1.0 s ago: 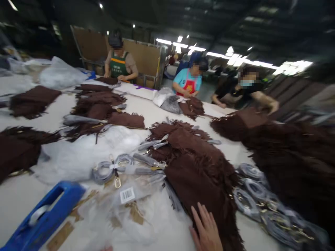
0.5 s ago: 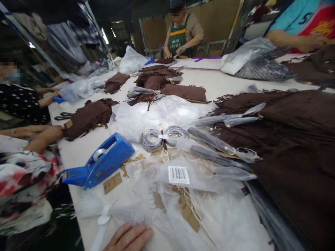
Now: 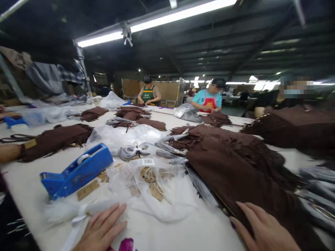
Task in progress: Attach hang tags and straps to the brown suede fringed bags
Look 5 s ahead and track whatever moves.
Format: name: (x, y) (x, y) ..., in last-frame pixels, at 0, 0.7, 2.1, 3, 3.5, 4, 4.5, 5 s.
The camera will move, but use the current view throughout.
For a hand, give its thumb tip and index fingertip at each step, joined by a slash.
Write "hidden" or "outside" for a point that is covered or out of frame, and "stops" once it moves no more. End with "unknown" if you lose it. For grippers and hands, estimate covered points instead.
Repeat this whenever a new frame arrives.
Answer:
brown suede fringed bag: (246, 195) outside outside stops
kraft paper hang tag with string: hidden hidden hidden hidden hidden hidden (146, 200) (156, 193)
left hand: (108, 242)/(126, 226) (162, 247)/(180, 239) (134, 233)/(146, 216) (98, 206)/(99, 211) unknown
right hand: (236, 220)/(236, 207) outside unknown

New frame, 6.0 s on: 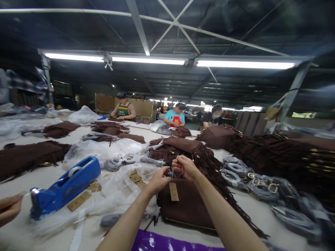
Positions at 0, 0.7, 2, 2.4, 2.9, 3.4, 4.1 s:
kraft paper hang tag with string: (174, 192) (259, 237) outside outside outside outside outside
left hand: (170, 180)/(174, 173) (250, 224)/(255, 233) (240, 226)/(244, 238) (240, 220)/(245, 230) (235, 211)/(240, 220) (240, 224)/(248, 229) (238, 218)/(248, 228)
right hand: (174, 156)/(177, 160) (304, 222)/(300, 217) (257, 236)/(259, 240) (259, 229)/(259, 231) (264, 225)/(262, 223) unknown

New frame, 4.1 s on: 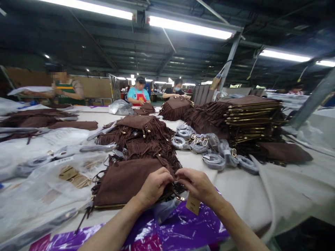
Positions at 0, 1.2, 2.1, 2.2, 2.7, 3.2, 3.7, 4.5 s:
kraft paper hang tag with string: (193, 203) (193, 205) (186, 206) (187, 205) (191, 207) (192, 210) (188, 205) (185, 196)
left hand: (169, 180)/(175, 185) (169, 179)/(174, 184) (165, 183)/(171, 189) (163, 185)/(170, 189) (170, 189)/(175, 193) (173, 190)/(175, 195) (165, 173)/(166, 177) (172, 182)/(173, 186)
right hand: (180, 180)/(175, 178) (178, 180)/(178, 181) (174, 189)/(168, 182) (177, 187)/(173, 180) (181, 189)/(179, 184) (179, 192)/(177, 190) (174, 181)/(172, 183) (175, 173)/(178, 181)

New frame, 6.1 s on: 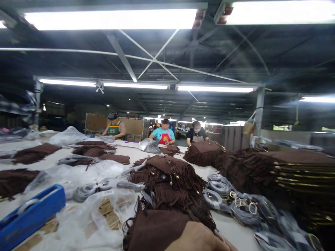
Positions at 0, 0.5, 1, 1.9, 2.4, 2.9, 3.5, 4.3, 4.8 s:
brown suede fringed bag: (162, 231) (164, 238) (167, 246) (167, 178) (166, 186) (178, 208) outside outside (173, 223)
kraft paper hang tag with string: hidden (178, 214) (202, 179) hidden hidden hidden outside (254, 250) (235, 246)
left hand: outside (171, 213)/(181, 213) (199, 174)/(204, 168) (141, 166)/(140, 166) (140, 167)/(135, 169) (136, 195)/(134, 195) outside outside (213, 233)/(215, 229)

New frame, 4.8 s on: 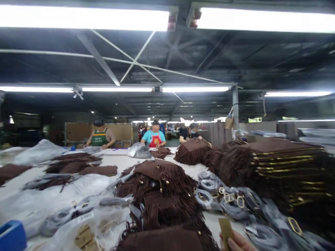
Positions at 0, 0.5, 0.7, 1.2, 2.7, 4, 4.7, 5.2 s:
brown suede fringed bag: (162, 241) outside outside outside outside outside outside outside
left hand: (205, 243)/(206, 237) outside outside outside outside outside outside outside

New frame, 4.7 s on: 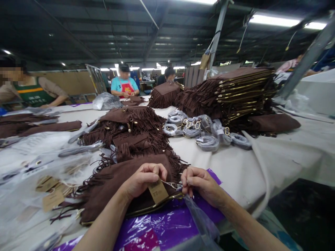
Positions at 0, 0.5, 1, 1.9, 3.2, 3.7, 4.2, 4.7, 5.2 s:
brown suede fringed bag: (121, 187) (123, 187) (122, 188) (122, 190) (128, 192) (130, 191) (128, 192) stops
kraft paper hang tag with string: (158, 192) (154, 197) (173, 182) (186, 192) (205, 211) (225, 213) hidden hidden hidden
left hand: (161, 179)/(151, 181) (162, 176)/(162, 191) (172, 184)/(182, 181) (168, 171)/(174, 168) (179, 183)/(181, 190) (177, 186)/(186, 190) (180, 192)/(182, 191) (177, 191)/(188, 182) (177, 190)/(178, 191)
right hand: (186, 180)/(189, 186) (180, 188)/(185, 189) (174, 195)/(174, 189) (188, 175)/(184, 181) (198, 187)/(195, 174) (198, 181)/(194, 180) (192, 182)/(194, 190) (191, 187)/(189, 192) (180, 180)/(180, 185)

